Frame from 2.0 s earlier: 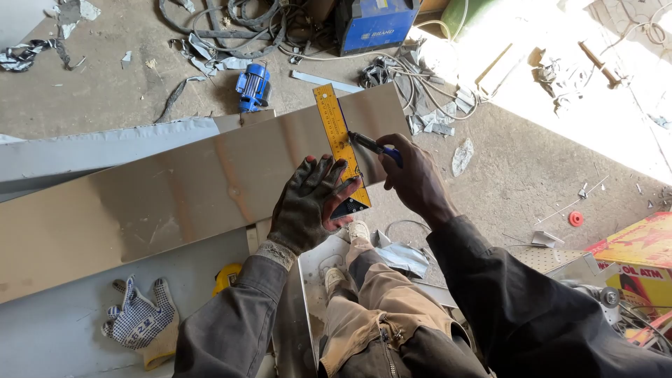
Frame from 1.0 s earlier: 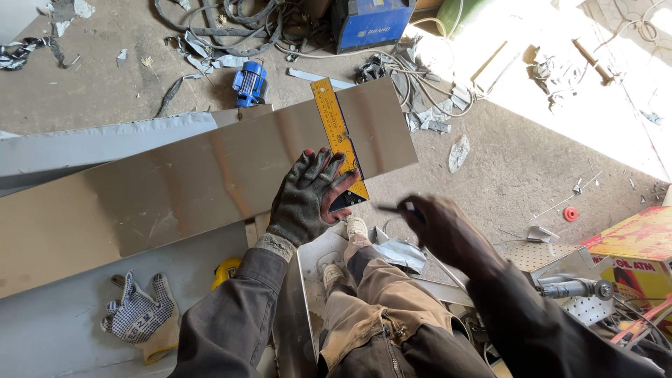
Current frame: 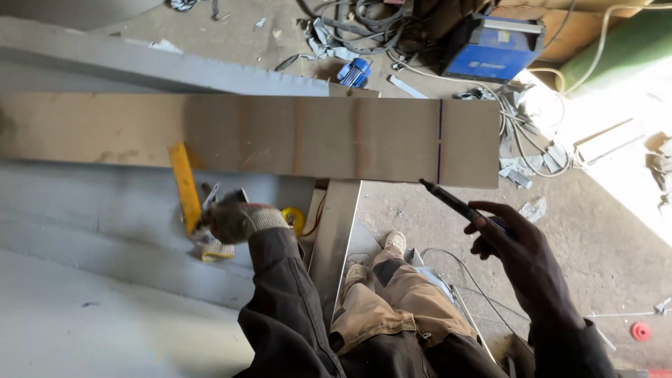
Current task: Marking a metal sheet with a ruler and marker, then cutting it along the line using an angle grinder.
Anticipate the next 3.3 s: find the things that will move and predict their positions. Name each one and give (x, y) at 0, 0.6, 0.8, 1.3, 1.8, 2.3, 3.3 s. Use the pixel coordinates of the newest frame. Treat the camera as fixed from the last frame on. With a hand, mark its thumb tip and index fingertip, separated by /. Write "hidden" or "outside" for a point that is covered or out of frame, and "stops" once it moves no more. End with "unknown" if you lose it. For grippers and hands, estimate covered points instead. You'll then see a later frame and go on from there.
yellow try square with black handle: (187, 191) (209, 227) stops
marker pen: (457, 205) (376, 104) (365, 100) (360, 100) (398, 105) (405, 123) (229, 258)
blue marker cap: (499, 227) (400, 147) (396, 152) (400, 149) (468, 32) (424, 103) (251, 265)
left hand: (275, 224)/(265, 215) (356, 126)/(352, 99) (383, 127)/(375, 89) (390, 126)/(383, 97) (389, 142)/(392, 113) (387, 153)/(387, 118) (372, 143)/(352, 118)
right hand: (474, 220)/(466, 207) (390, 154)/(387, 145) (400, 158)/(386, 174) (397, 160)/(401, 182) (468, 52)/(461, 21) (446, 96)/(414, 100) (371, 284)/(362, 278)

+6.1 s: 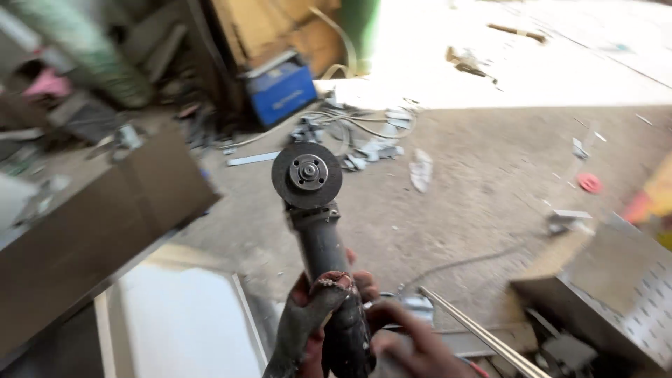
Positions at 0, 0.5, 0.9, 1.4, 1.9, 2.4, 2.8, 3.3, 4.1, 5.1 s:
angle grinder: (327, 262) (285, 285) (295, 254) (289, 233) (268, 245) (237, 281) (210, 296) (220, 286) (215, 286) (213, 286)
long metal sheet: (94, 239) (94, 239) (94, 239) (94, 239) (99, 308) (103, 284) (97, 271) (67, 283) stops
right hand: (377, 339)/(364, 328) (277, 268)/(281, 255) (278, 227)/(282, 224) (273, 217)/(282, 214) (260, 236)/(277, 215) (224, 299)/(248, 254) (179, 305)/(213, 244) (186, 293)/(215, 228) (181, 290)/(209, 229) (186, 290)/(203, 247)

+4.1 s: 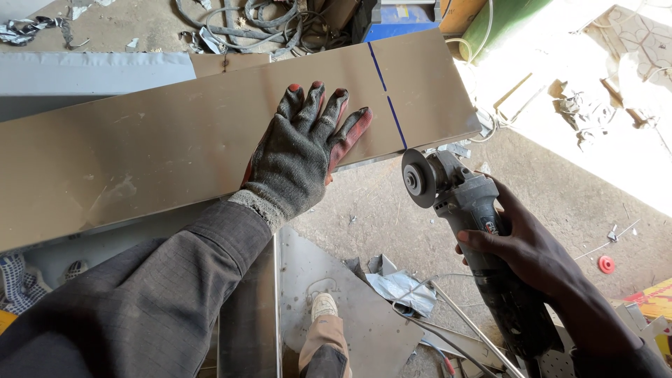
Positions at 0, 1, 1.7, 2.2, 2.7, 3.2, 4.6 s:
angle grinder: (487, 247) (484, 246) (484, 250) (477, 243) (471, 238) (456, 225) (480, 237)
left hand: (334, 177)/(367, 116) (332, 175)/(368, 114) (339, 174)/(365, 116) (331, 157)/(364, 114) (330, 155)/(365, 114) (339, 149)/(364, 111) (335, 150)/(365, 110)
right hand: (463, 237)/(467, 180) (459, 238)/(454, 194) (453, 234)/(453, 197) (453, 231)/(453, 193) (447, 226)/(452, 183) (433, 215)/(439, 174) (456, 227)/(460, 178)

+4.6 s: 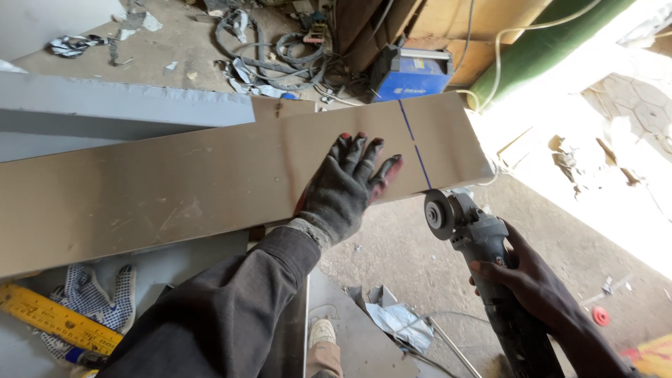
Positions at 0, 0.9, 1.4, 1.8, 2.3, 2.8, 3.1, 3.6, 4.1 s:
angle grinder: (494, 276) (518, 270) (522, 261) (550, 229) (537, 232) (528, 224) (525, 221) (522, 215) (529, 196)
left hand: (371, 189)/(400, 160) (362, 176)/(389, 153) (356, 166)/(384, 150) (350, 150)/(391, 137) (370, 157)/(396, 135) (355, 149)/(389, 135) (358, 152)/(387, 134) (367, 154)/(387, 130) (368, 146)/(360, 93)
right hand: (474, 266)/(477, 224) (491, 256)/(488, 215) (494, 244)/(486, 212) (525, 210)/(516, 180) (512, 209)/(509, 184) (499, 203)/(496, 183) (501, 200)/(496, 179) (498, 195)/(498, 165) (500, 178)/(491, 156)

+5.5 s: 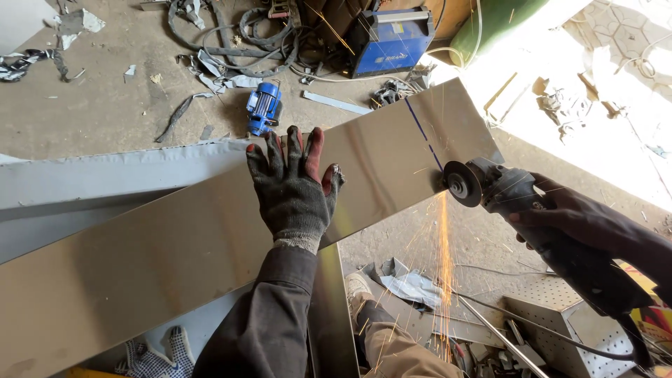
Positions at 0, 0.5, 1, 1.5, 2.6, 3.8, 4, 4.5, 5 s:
angle grinder: (544, 231) (540, 219) (532, 210) (531, 215) (529, 207) (524, 202) (522, 197) (511, 181) (514, 183)
right hand: (514, 218)/(506, 188) (513, 208)/(499, 180) (505, 202)/(495, 173) (501, 205)/(492, 182) (502, 192)/(485, 168) (493, 190)/(481, 164) (492, 184)/(480, 163) (482, 168)/(470, 147) (484, 172)/(473, 152)

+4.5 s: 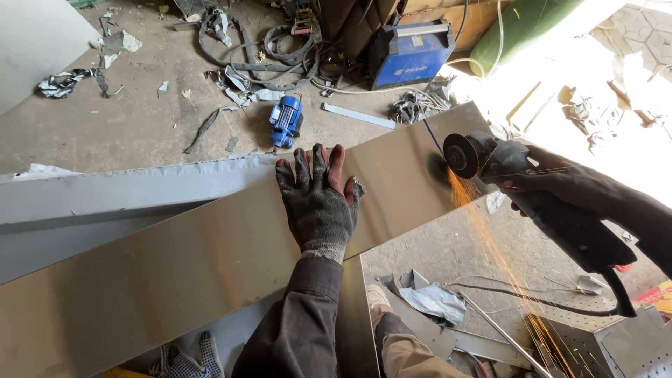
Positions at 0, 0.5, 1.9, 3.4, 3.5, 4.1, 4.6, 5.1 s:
angle grinder: (539, 197) (541, 199) (535, 192) (535, 201) (533, 198) (526, 183) (527, 189) (522, 178)
right hand: (508, 184)/(495, 162) (510, 187)/(498, 167) (506, 180)/(496, 162) (504, 186)/(495, 165) (501, 183)/(496, 162) (495, 173)/(481, 144) (497, 178)/(486, 155) (502, 167)/(484, 148)

